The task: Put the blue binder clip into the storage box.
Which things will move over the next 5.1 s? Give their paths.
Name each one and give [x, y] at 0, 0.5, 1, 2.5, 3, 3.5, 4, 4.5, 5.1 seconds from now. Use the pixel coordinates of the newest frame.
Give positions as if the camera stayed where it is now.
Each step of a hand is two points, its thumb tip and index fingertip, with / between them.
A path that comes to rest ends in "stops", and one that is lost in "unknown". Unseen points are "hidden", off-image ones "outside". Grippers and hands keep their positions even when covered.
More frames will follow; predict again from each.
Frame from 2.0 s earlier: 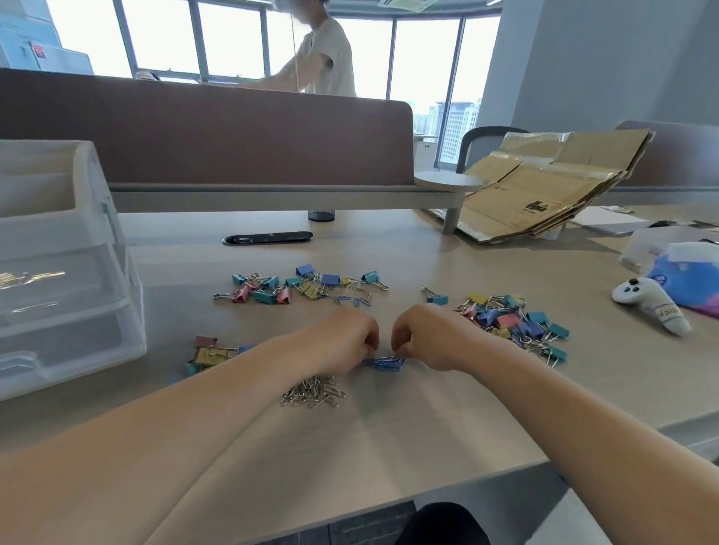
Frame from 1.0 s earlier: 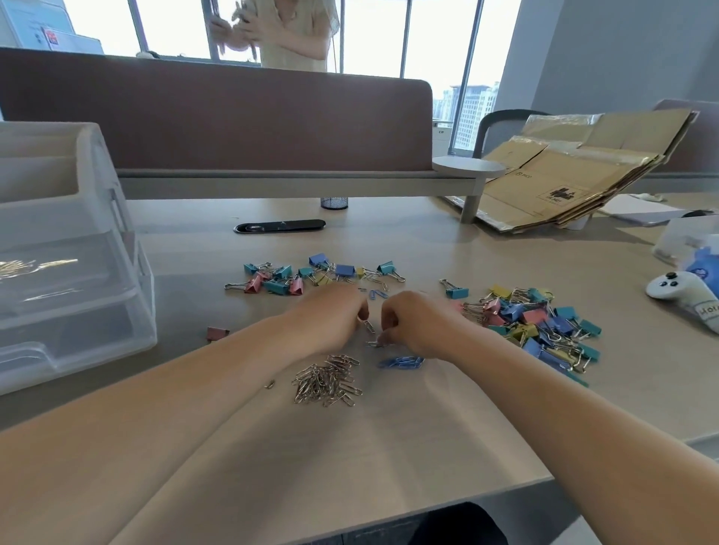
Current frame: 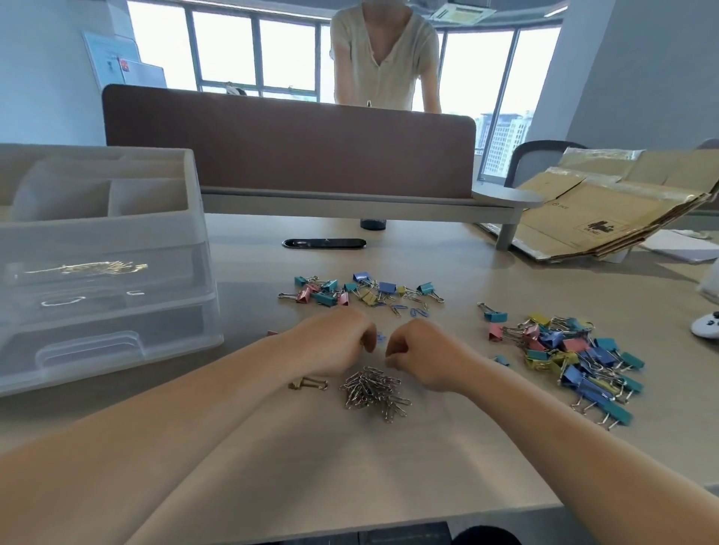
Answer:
blue binder clip: [386, 289] [386, 289] [386, 289] [386, 289] [386, 289] [386, 289] [389, 293] [400, 314] [394, 320]
left hand: [355, 339]/[373, 349] [379, 340]/[365, 334] [424, 355]/[423, 351] [381, 323]/[403, 314] [396, 337]/[396, 324] [366, 316]/[375, 311] [367, 323]/[379, 323] [374, 325]/[401, 328] [371, 328]/[381, 340]
right hand: [387, 359]/[386, 363] [394, 332]/[384, 324] [439, 335]/[430, 334] [424, 327]/[415, 329] [434, 316]/[424, 313] [432, 318]/[422, 326] [433, 324]/[412, 324] [440, 339]/[417, 343] [421, 333]/[412, 333]

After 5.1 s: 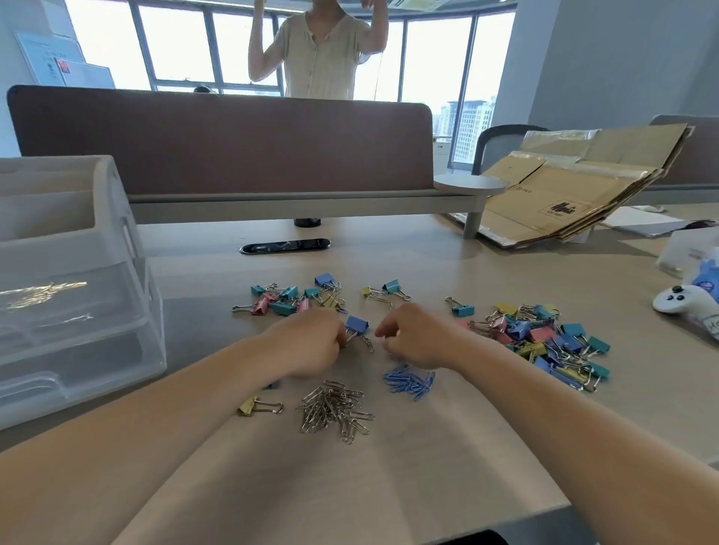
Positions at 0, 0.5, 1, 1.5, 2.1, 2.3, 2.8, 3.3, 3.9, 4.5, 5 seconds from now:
blue binder clip: [357, 325] [345, 330] [350, 328] [444, 305] [460, 313] stops
left hand: [331, 337]/[343, 348] [325, 335]/[325, 334] [337, 334]/[327, 338] [368, 322]/[368, 320] [335, 324]/[345, 314] [341, 336]/[351, 320] [353, 332]/[355, 327] [357, 335]/[358, 333] [357, 327]/[355, 318] [354, 326]/[356, 319] [352, 340]/[357, 337]
right hand: [384, 338]/[376, 338] [364, 349]/[367, 351] [363, 326]/[370, 324] [447, 298]/[444, 289] [437, 304]/[424, 303] [407, 315]/[394, 311] [396, 314]/[388, 313] [401, 322]/[380, 325] [385, 305]/[373, 311] [387, 322]/[373, 325] [381, 343]/[372, 334]

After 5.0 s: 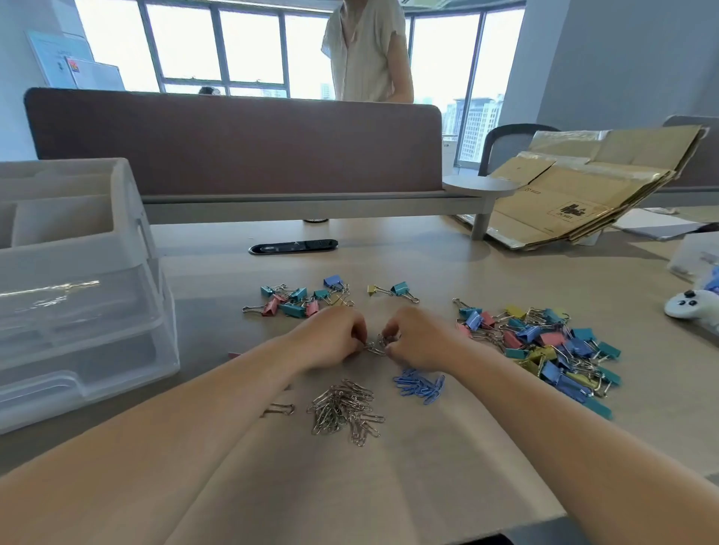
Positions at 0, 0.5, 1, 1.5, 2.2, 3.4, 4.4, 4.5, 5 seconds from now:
blue binder clip: [333, 281] [333, 281] [333, 281] [333, 281] [333, 281] [347, 280] [396, 316] [396, 315] [404, 320]
yellow binder clip: [336, 299] [336, 299] [336, 299] [336, 301] [366, 279] [372, 299] [403, 288] [401, 290] [431, 291]
left hand: [362, 343]/[366, 340] [340, 361]/[352, 364] [327, 348]/[332, 345] [313, 300]/[322, 293] [322, 276]/[345, 265] [347, 281]/[345, 281] [398, 326]/[402, 315] [398, 323]/[399, 316] [417, 331]/[412, 312]
right hand: [391, 345]/[381, 337] [373, 360]/[358, 360] [369, 366]/[347, 375] [352, 293]/[358, 296] [368, 264]/[370, 268] [378, 295]/[368, 291] [405, 294]/[403, 286] [404, 298]/[401, 288] [425, 295]/[432, 292]

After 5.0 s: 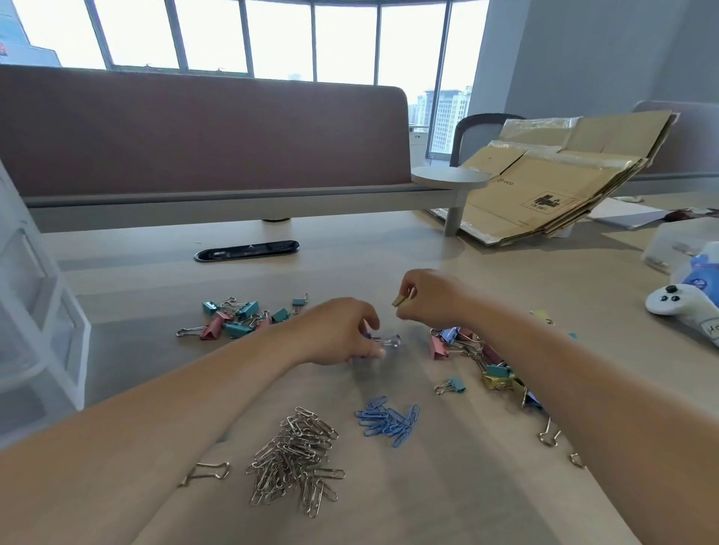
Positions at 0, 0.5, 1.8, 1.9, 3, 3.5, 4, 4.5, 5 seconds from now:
blue binder clip: [371, 336] [382, 367] stops
pink binder clip: [260, 327] [260, 327] [260, 327] [260, 327] [260, 327] [260, 327] [260, 328] [270, 323] [274, 322]
left hand: [385, 350]/[379, 326] [278, 308]/[296, 299] [307, 368]/[305, 368] [307, 375]/[304, 377] [332, 390]/[312, 380] [295, 377]/[298, 384] [248, 326]/[264, 306] [277, 329]/[275, 316] [280, 327]/[282, 312]
right hand: [395, 305]/[403, 300] [343, 300]/[347, 304] [315, 382]/[312, 371] [314, 392]/[313, 378] [336, 405]/[337, 383] [339, 382]/[340, 378] [291, 326]/[281, 308] [296, 298]/[296, 297] [302, 303]/[292, 298]

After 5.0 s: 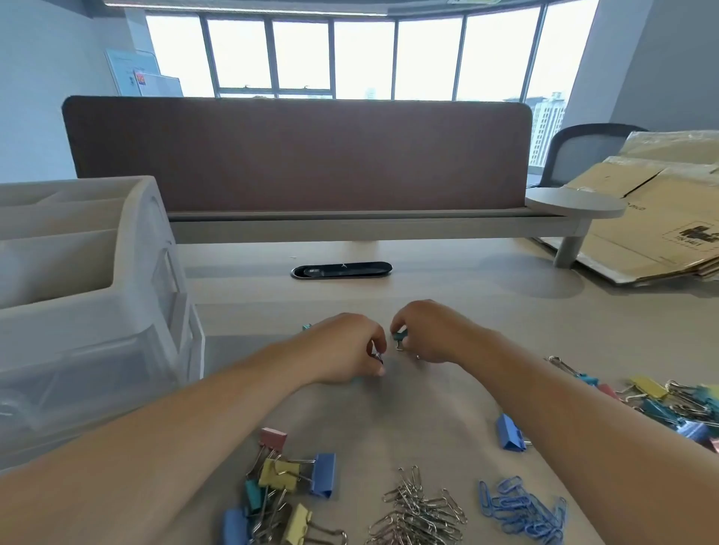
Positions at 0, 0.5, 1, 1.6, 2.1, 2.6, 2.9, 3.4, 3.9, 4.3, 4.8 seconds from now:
pink binder clip: [375, 356] [427, 373] [435, 386] stops
pink binder clip: [314, 375] [314, 375] [314, 375] [314, 375] [314, 375] [314, 375] [314, 375] [314, 375] [314, 375] [314, 375] [335, 379]
left hand: [385, 366]/[385, 347] [438, 376]/[439, 349] [363, 326]/[376, 324] [313, 333]/[327, 324] [318, 353]/[318, 335] [312, 355]/[329, 356] [316, 352]/[321, 364] [298, 332]/[315, 322] [311, 338]/[316, 335] [342, 358]/[338, 339] [323, 363]/[324, 364]
right hand: [405, 338]/[392, 330] [455, 358]/[460, 352] [433, 328]/[426, 327] [384, 342]/[393, 339] [362, 330]/[358, 332] [386, 336]/[388, 342] [356, 343]/[356, 346] [377, 329]/[379, 331] [370, 332]/[350, 325] [364, 351]/[362, 348] [379, 376]/[388, 381]

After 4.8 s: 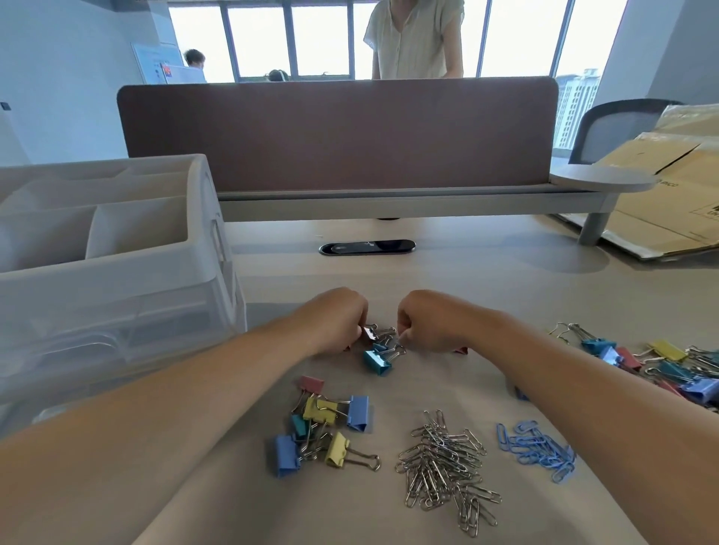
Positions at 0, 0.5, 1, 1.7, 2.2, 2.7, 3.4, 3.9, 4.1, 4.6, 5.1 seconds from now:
pink binder clip: [366, 334] hidden hidden [394, 329] [338, 341] stops
teal binder clip: [376, 361] [376, 361] [380, 332] [380, 315] [376, 322] stops
pile of silver paper clips: [445, 465] [445, 465] [445, 465] [445, 465] [445, 465] [445, 465] [445, 465] [443, 459] [447, 452] [442, 445] [431, 457]
left hand: [353, 326]/[354, 327] [390, 336]/[375, 330] [375, 333]/[377, 325] [386, 320]/[389, 311] [449, 368]/[447, 370] [502, 402]/[505, 406] [411, 445]/[419, 412] [415, 501]/[424, 438] [423, 491]/[418, 443] [437, 466]/[425, 438] [429, 453]/[426, 455]
right hand: [405, 336]/[413, 342] [395, 338]/[398, 342] [427, 329]/[432, 334] [422, 335]/[427, 341] [466, 382]/[469, 385] [542, 428]/[535, 426] [449, 449]/[439, 456] [466, 537]/[467, 422] [456, 533]/[468, 424] [440, 493]/[470, 471] [450, 471]/[460, 468]

